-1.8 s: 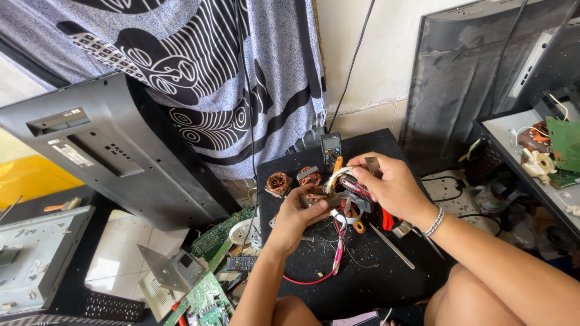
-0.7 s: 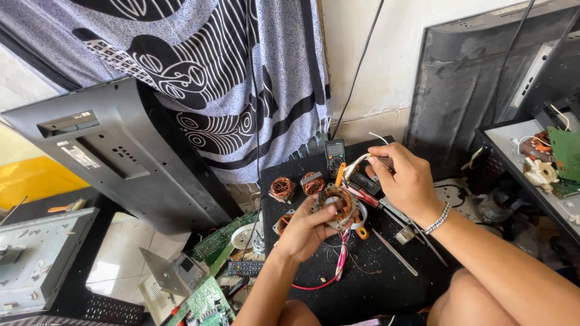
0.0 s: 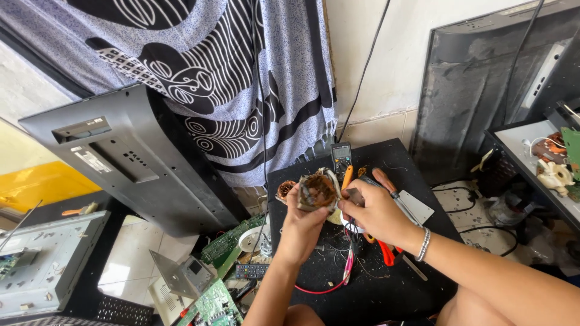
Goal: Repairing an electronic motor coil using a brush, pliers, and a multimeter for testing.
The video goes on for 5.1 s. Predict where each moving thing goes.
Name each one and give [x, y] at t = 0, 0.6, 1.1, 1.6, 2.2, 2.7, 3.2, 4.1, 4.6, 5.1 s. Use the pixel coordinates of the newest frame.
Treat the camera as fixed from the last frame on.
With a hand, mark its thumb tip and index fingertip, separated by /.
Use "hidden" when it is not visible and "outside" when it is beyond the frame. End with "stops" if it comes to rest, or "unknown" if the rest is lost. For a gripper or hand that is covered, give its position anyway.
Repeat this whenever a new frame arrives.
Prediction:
motor stator coil with white leads: [316, 192] [317, 200] [331, 218] [336, 233] [313, 218] stops
red utility knife: [383, 246] [383, 244] [391, 231] [390, 225] [362, 205] [408, 219] [408, 218] hidden hidden [408, 264]
left hand: [326, 210]/[305, 181] [339, 211]/[297, 191] [318, 196]/[315, 196] [324, 199]/[338, 208] [278, 196]/[299, 201] stops
right hand: [342, 204]/[341, 202] [339, 206]/[332, 183] [351, 217]/[337, 185] [347, 196]/[340, 171] [345, 202]/[344, 201] [342, 208]/[336, 213] [343, 205]/[339, 203] [343, 200]/[342, 200] [338, 208]/[337, 212] [337, 210]/[336, 213]

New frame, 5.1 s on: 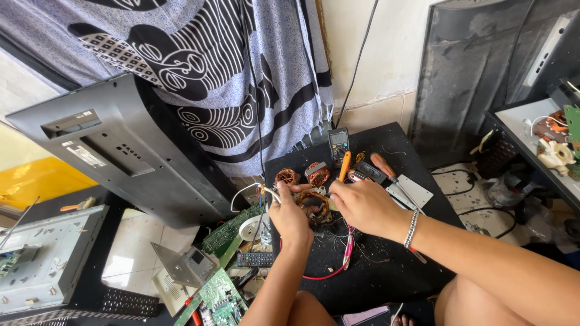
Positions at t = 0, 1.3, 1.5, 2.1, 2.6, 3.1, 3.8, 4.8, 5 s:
red utility knife: [411, 248] [413, 252] [413, 253] [401, 249] [395, 249] [392, 250] [393, 249] [405, 207] [407, 199]
left hand: [277, 183]/[297, 190] [276, 183]/[296, 190] [275, 183]/[295, 189] [276, 182]/[296, 188] [275, 182]/[294, 189] [274, 183]/[293, 189] [275, 183]/[293, 190] [310, 182]/[303, 183] [304, 180]/[302, 181]

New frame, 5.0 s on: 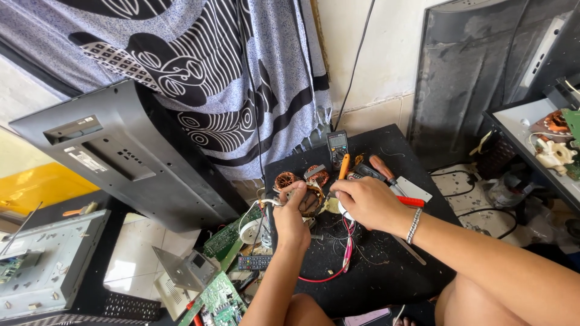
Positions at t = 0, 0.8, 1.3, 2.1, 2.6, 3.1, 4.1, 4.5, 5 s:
red utility knife: [403, 200] [393, 253] [406, 198] [392, 190] [394, 191] [391, 205] [358, 263] [354, 260] [344, 265]
left hand: [301, 183]/[300, 184] [294, 182]/[293, 184] [293, 182]/[293, 185] [295, 183]/[294, 187] [294, 182]/[293, 187] [285, 182]/[289, 186] [282, 184]/[284, 186] [280, 187]/[283, 187] [276, 181]/[285, 189]
right hand: [340, 193]/[333, 194] [333, 205]/[331, 208] [343, 194]/[335, 195] [331, 209]/[333, 208] [331, 205]/[331, 202] [327, 215]/[327, 215] [327, 208]/[327, 218] [324, 207]/[328, 217] [322, 207]/[326, 214]

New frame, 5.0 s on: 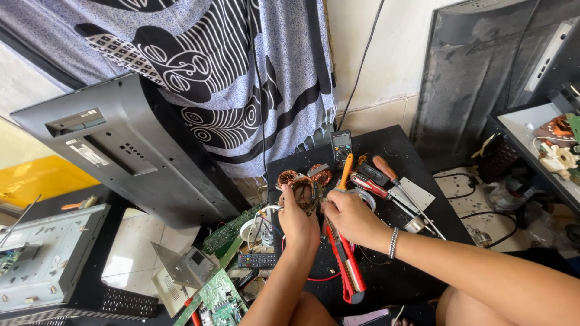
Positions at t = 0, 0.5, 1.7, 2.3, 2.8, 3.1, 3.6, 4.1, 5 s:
red utility knife: [346, 264] [344, 261] [344, 262] [355, 248] [356, 254] [356, 258] stops
left hand: [280, 179]/[288, 187] [294, 185]/[299, 184] [286, 179]/[288, 181] stops
right hand: [326, 206]/[329, 214] [328, 202]/[332, 211] [323, 205]/[328, 214] [332, 193]/[331, 202] [330, 195]/[332, 206] [326, 203]/[330, 213] stops

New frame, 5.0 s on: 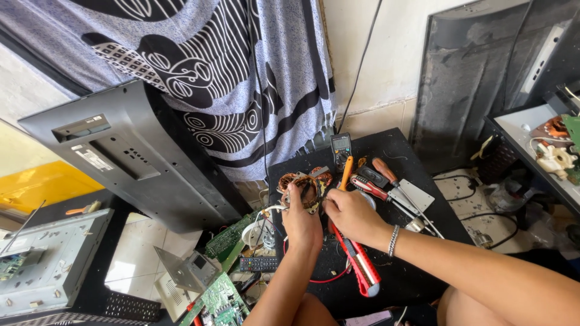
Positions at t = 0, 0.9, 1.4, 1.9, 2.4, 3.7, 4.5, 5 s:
red utility knife: [358, 259] [366, 247] [380, 218] [395, 184] [395, 176] stops
left hand: [288, 183]/[290, 183] [289, 180]/[291, 178] [290, 184]/[296, 179] [294, 184]/[295, 184] [300, 183]/[299, 185] [305, 183]/[302, 186] stops
right hand: [326, 202]/[331, 212] [332, 192]/[333, 202] [345, 182]/[343, 189] [335, 208]/[334, 208] [335, 209]/[337, 206] stops

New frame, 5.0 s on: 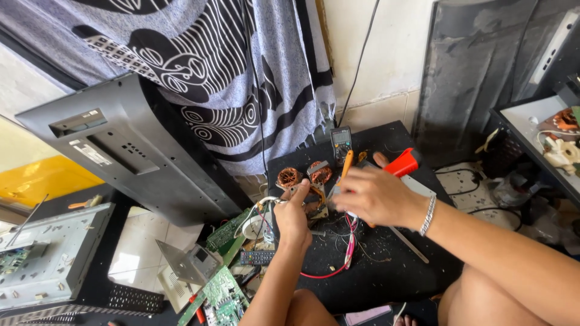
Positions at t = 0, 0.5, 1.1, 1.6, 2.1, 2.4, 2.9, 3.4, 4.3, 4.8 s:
red utility knife: [396, 168] [395, 169] [395, 163] [395, 165] [396, 169] [394, 170] [388, 162] [393, 194] [382, 193] [382, 193]
pink tester with red lead: [350, 250] [350, 250] [350, 250] [350, 250] [350, 250] [350, 250] [350, 250] [350, 250] [361, 250] [383, 209]
left hand: [304, 179]/[301, 184] [304, 178]/[298, 185] [305, 179]/[301, 184] [304, 179]/[302, 185] [304, 179]/[301, 185] [304, 180]/[302, 186] [307, 177]/[301, 186] [291, 177]/[298, 179] [277, 178]/[292, 179] [283, 181]/[292, 182]
right hand: [336, 206]/[340, 204] [336, 214]/[341, 211] [337, 202]/[340, 199] [336, 206]/[341, 202] [336, 210]/[343, 205] [336, 214]/[342, 210] [337, 202]/[339, 199] [375, 164]/[367, 160] [355, 222]/[351, 223] [396, 206]/[368, 198]

